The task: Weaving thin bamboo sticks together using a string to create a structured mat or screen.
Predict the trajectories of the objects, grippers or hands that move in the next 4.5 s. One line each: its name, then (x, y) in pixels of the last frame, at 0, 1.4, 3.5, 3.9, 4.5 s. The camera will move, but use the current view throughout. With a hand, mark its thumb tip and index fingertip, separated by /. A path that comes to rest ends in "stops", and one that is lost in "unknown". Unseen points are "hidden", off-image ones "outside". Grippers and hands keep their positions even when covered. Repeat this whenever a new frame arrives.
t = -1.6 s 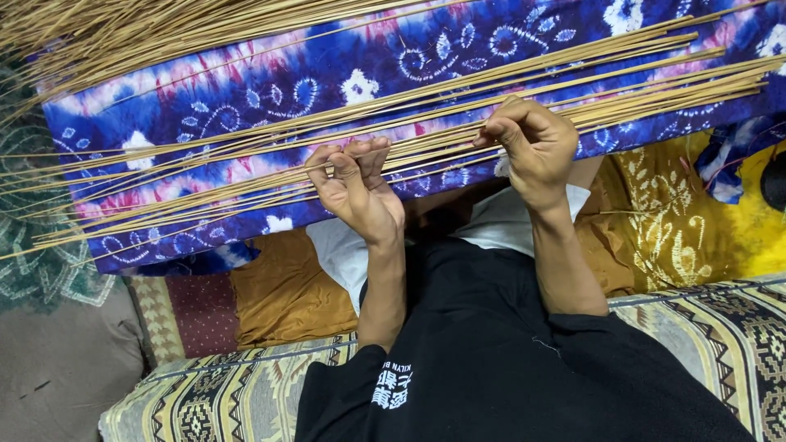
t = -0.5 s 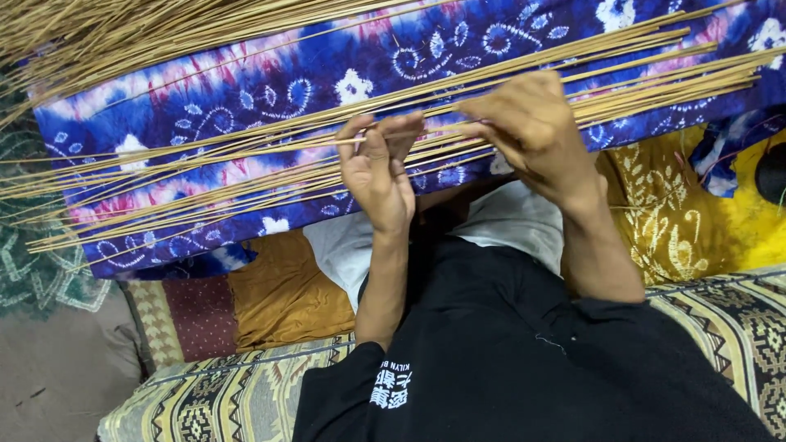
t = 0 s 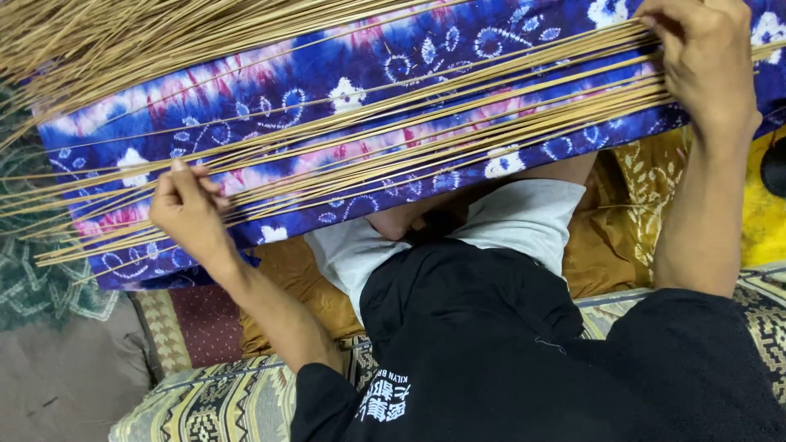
bundle of thin bamboo sticks: (368, 113) (381, 117) (385, 119) (380, 119) (393, 117)
left hand: (177, 163)/(204, 170) (322, 128)/(320, 133) (479, 97)/(445, 95) (482, 99)/(449, 93) (381, 134)/(342, 141)
right hand: (645, 9)/(640, 17) (543, 84)/(551, 57) unknown

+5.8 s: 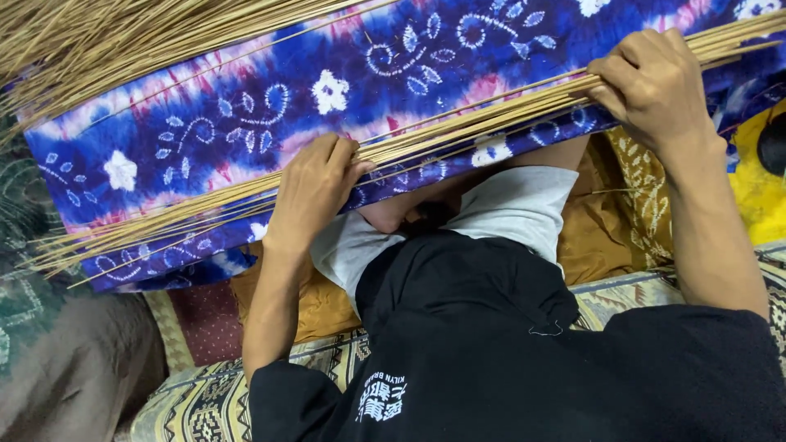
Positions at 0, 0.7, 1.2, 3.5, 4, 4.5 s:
bundle of thin bamboo sticks: (411, 144) (410, 150) (412, 157) (360, 164) (363, 159) (356, 162)
left hand: (370, 164)/(348, 161) (378, 174)/(363, 159) (372, 179)/(367, 167) (488, 147)/(453, 133) (469, 147)/(434, 129) (298, 168)/(288, 186)
right hand: (584, 73)/(603, 72) (568, 127)/(581, 91) (567, 124)/(583, 89) outside/(700, 32) (540, 78)/(598, 93) (614, 109)/(663, 66)

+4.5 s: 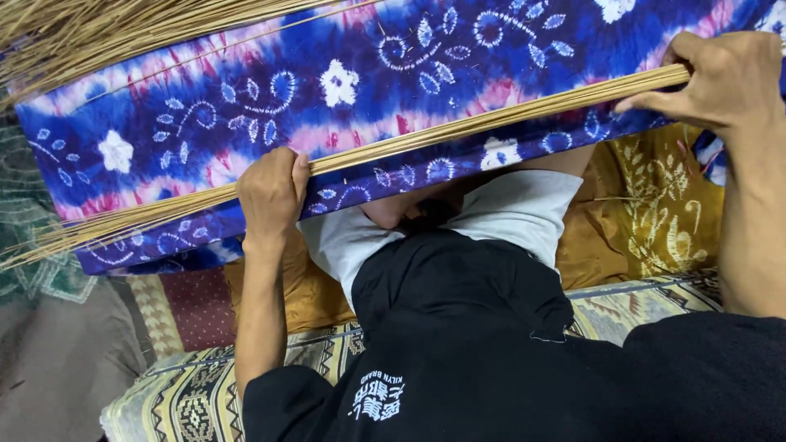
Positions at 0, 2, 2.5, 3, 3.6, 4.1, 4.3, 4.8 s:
bundle of thin bamboo sticks: (362, 155) (282, 209) stops
thin bamboo stick: hidden hidden hidden (401, 51) (530, 71) (571, 82) (571, 89) (579, 98)
left hand: (303, 158)/(290, 176) (290, 52)/(282, 24) (211, 27)/outside (267, 102)/(299, 93) (293, 153)/(325, 150) (343, 156)/(381, 150) (330, 168)/(371, 155) (361, 149)/(381, 144)

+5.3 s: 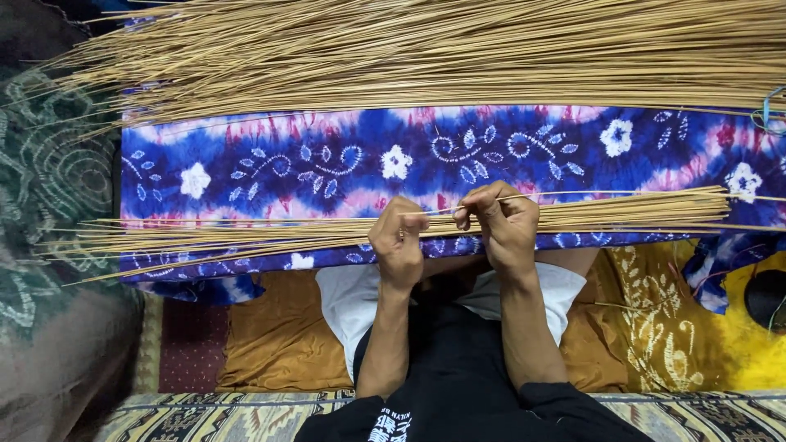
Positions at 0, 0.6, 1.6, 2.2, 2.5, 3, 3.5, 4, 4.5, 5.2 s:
thin bamboo stick: (589, 192) (594, 205) (594, 205) (596, 210) (584, 200) (568, 198) (558, 205) (544, 205) (536, 213) (533, 212)
left hand: (406, 212)/(426, 224) (397, 211)/(409, 208) (400, 222)/(406, 213) (417, 215)/(442, 215) (408, 216)/(430, 219) (397, 218)/(407, 203) (403, 216)/(416, 205) (399, 210)/(417, 223) (412, 215)/(428, 221) (376, 213)/(387, 217)
right hand: (482, 194)/(467, 206) (475, 203)/(462, 211) (480, 201)/(462, 209) (478, 201)/(460, 200) (474, 198)/(458, 191) (497, 193)/(483, 187) (494, 195)/(481, 191) (493, 197)/(481, 193) (450, 217)/(447, 208) (448, 217)/(455, 205)

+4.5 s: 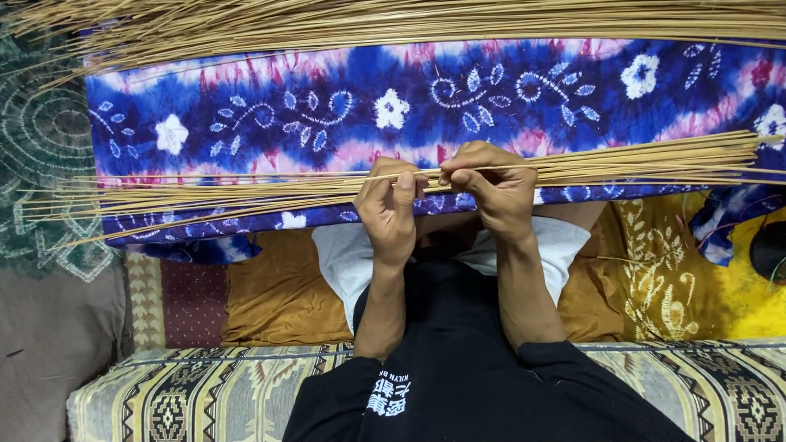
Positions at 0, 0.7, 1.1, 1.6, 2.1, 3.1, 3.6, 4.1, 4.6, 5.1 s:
thin bamboo stick: (547, 166) (542, 165) (535, 158) (515, 159) (507, 165) (488, 166) (484, 164) (467, 166) (454, 171) (459, 171)
left hand: (407, 170)/(426, 177) (369, 169)/(382, 173) (376, 166)/(388, 172) (386, 170)/(407, 176) (391, 166)/(410, 172) (403, 184)/(418, 176) (399, 178)/(411, 170) (401, 184)/(413, 180) (376, 176)/(385, 167) (378, 177)/(387, 167)
right hand: (451, 172)/(447, 162) (447, 172)/(455, 158) (509, 149)/(481, 160) (495, 149)/(473, 169) (476, 155)/(464, 171) (470, 173)/(464, 166) (464, 168)/(455, 166) (469, 160)/(457, 165) (462, 177)/(444, 166) (496, 154)/(452, 189)

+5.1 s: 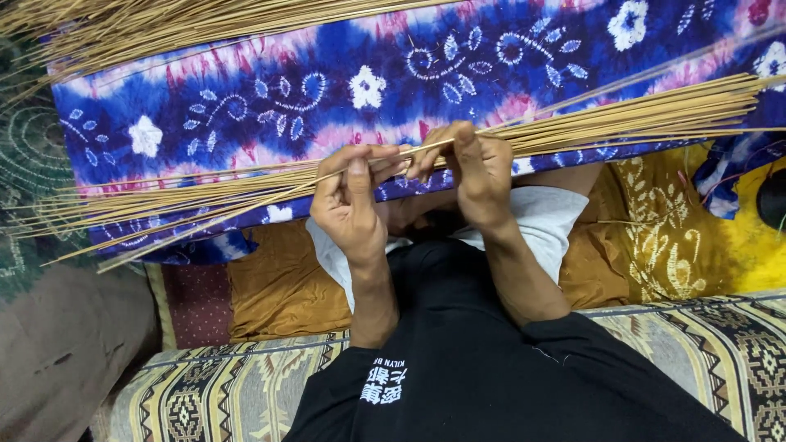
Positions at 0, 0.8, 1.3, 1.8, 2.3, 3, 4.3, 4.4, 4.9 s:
thin bamboo stick: (436, 145) (411, 156) (410, 154) (542, 132) (544, 123) (483, 129) (442, 140) (442, 139) (440, 153)
left hand: (353, 160)/(361, 148) (387, 161)/(389, 165) (374, 158)/(387, 157) (369, 158)/(400, 160) (374, 162)/(403, 172) (412, 155)/(363, 113) (401, 144)/(383, 124) (398, 154)/(361, 111) (385, 165)/(397, 158)
right hand: (472, 123)/(432, 165) (443, 154)/(429, 154) (437, 150)/(425, 151) (465, 138)/(451, 141) (476, 132)/(459, 136) (501, 121)/(482, 127) (484, 130)/(463, 132) (483, 131)/(461, 133) (441, 155)/(438, 153)

